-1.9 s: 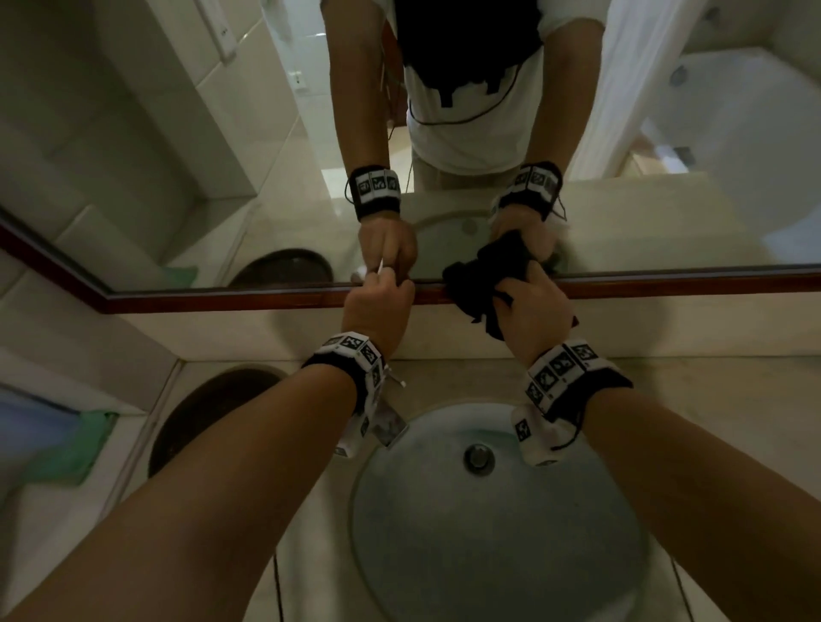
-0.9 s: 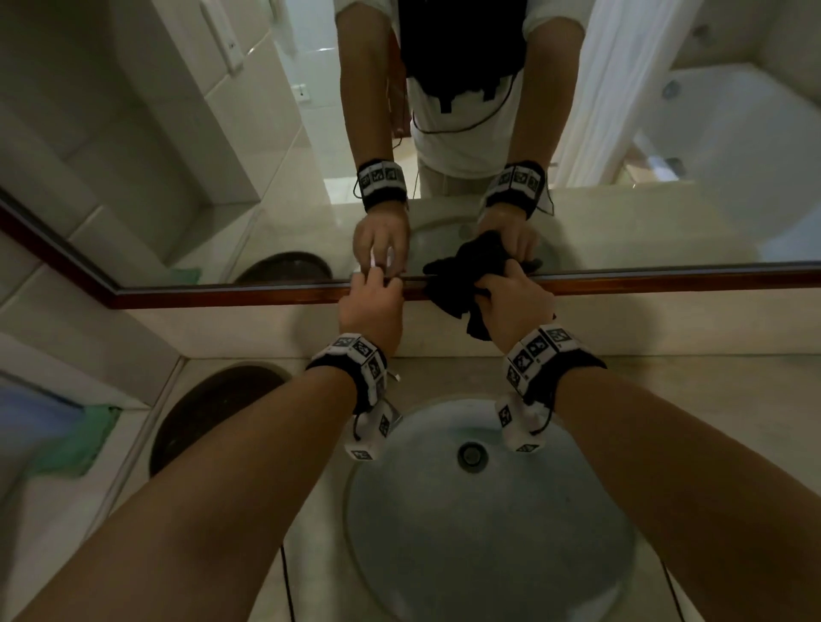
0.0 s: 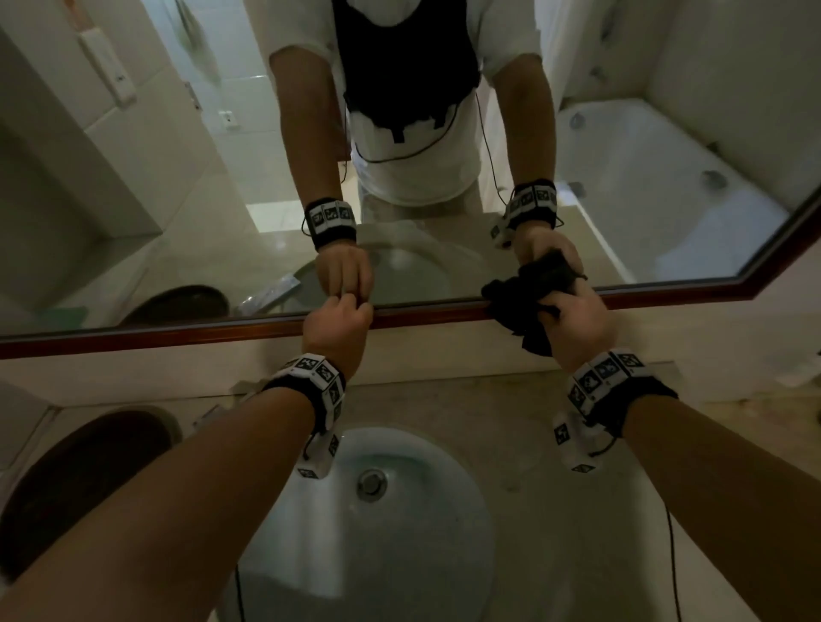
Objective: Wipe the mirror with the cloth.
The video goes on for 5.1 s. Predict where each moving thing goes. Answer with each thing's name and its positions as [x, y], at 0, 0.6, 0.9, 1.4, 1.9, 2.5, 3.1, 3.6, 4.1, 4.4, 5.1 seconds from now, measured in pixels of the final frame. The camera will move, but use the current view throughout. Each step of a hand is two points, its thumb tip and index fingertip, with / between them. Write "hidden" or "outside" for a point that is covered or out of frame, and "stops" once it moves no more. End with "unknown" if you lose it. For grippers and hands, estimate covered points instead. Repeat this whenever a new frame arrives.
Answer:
black cloth: [530, 309] [431, 310] [461, 310] [552, 306] [449, 309] [449, 311] [605, 298] [651, 295] [554, 298] [558, 298] [705, 291]
left hand: [347, 340]/[352, 334] [352, 347]/[355, 340] [351, 336]/[356, 330] [360, 328]/[361, 327] [354, 347]/[359, 341] [364, 331]/[361, 322] [505, 332]/[504, 312] [499, 326]/[507, 321] [493, 324]/[503, 321] [497, 325]/[502, 323] [504, 323]/[506, 318]
right hand: [543, 307]/[541, 305] [442, 325]/[438, 322] [469, 317]/[467, 314] [563, 310]/[559, 304] [457, 319]/[456, 313] [454, 320]/[452, 314] [614, 302]/[608, 296] [664, 300]/[660, 295] [559, 310]/[553, 310] [564, 308]/[555, 303] [722, 298]/[714, 290]

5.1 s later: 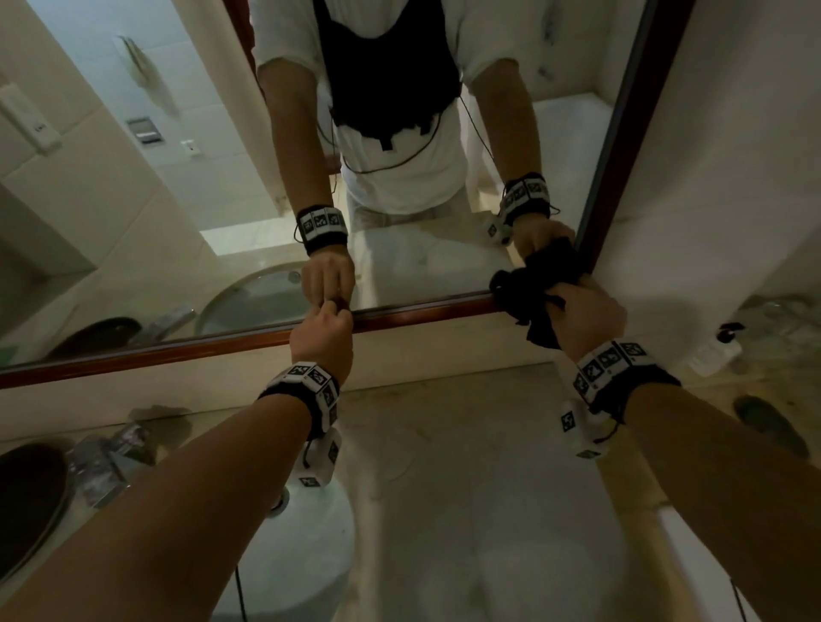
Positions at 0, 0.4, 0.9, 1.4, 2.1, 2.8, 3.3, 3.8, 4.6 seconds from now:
black cloth: [535, 295] [559, 270] [562, 283] [567, 275] [612, 149] [612, 126] [574, 263] [585, 221] outside
left hand: [336, 340]/[339, 335] [351, 332]/[349, 326] [404, 336]/[407, 327] [416, 299]/[411, 302] [398, 181]/[399, 134] [414, 169]/[400, 93] [416, 173]/[400, 94] [411, 176]/[401, 89] [366, 39]/outside
right hand: [546, 301]/[545, 293] [562, 290]/[558, 272] [541, 306]/[542, 288] [563, 287]/[554, 285] [602, 165]/[584, 167] [588, 140]/[592, 127] [559, 274]/[559, 267] [569, 241]/[569, 237] outside

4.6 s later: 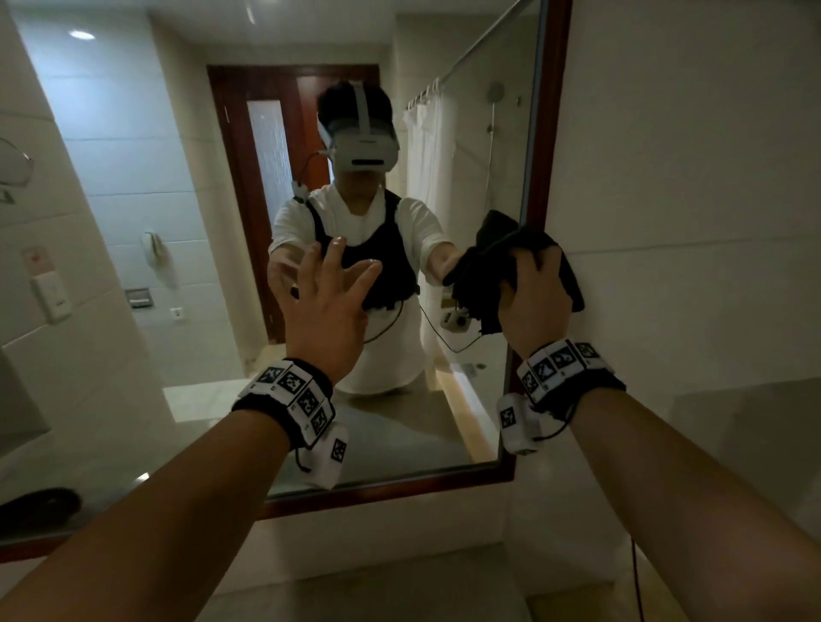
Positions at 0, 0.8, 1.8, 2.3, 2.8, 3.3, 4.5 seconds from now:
black cloth: [520, 264] [524, 247] [523, 268] [539, 147] [546, 92] [534, 164] [553, 29]
left hand: [359, 316]/[372, 262] [356, 294]/[364, 252] [371, 268]/[370, 229] [380, 166]/[374, 144] [375, 164]/[370, 121] [373, 169]/[368, 109] [387, 147]/[376, 103]
right hand: [504, 276]/[512, 255] [512, 265]/[512, 240] [512, 285]/[506, 266] [536, 170]/[518, 140] [534, 122]/[523, 82] [534, 188]/[516, 166] [548, 33]/[526, 12]

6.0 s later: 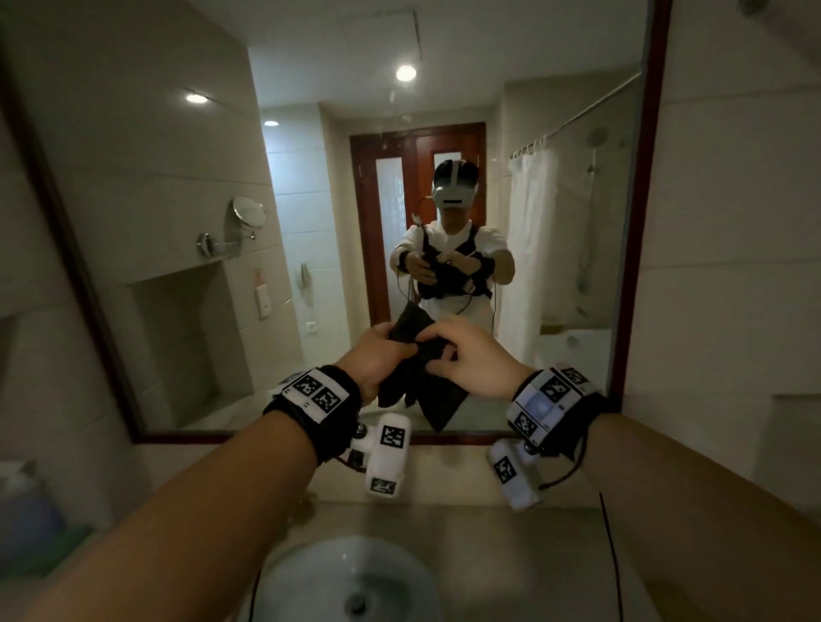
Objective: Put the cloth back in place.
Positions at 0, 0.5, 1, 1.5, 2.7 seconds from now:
black cloth: [421, 369] [258, 495] [211, 505] [188, 516] [165, 545]
left hand: [414, 348]/[421, 337] [242, 459]/[257, 454] [182, 533]/[188, 515] [152, 514]/[162, 509] [148, 536]/[154, 521]
right hand: [427, 366]/[416, 340] [262, 472]/[268, 456] [206, 477]/[211, 481] [195, 487]/[196, 495] [188, 534]/[204, 517]

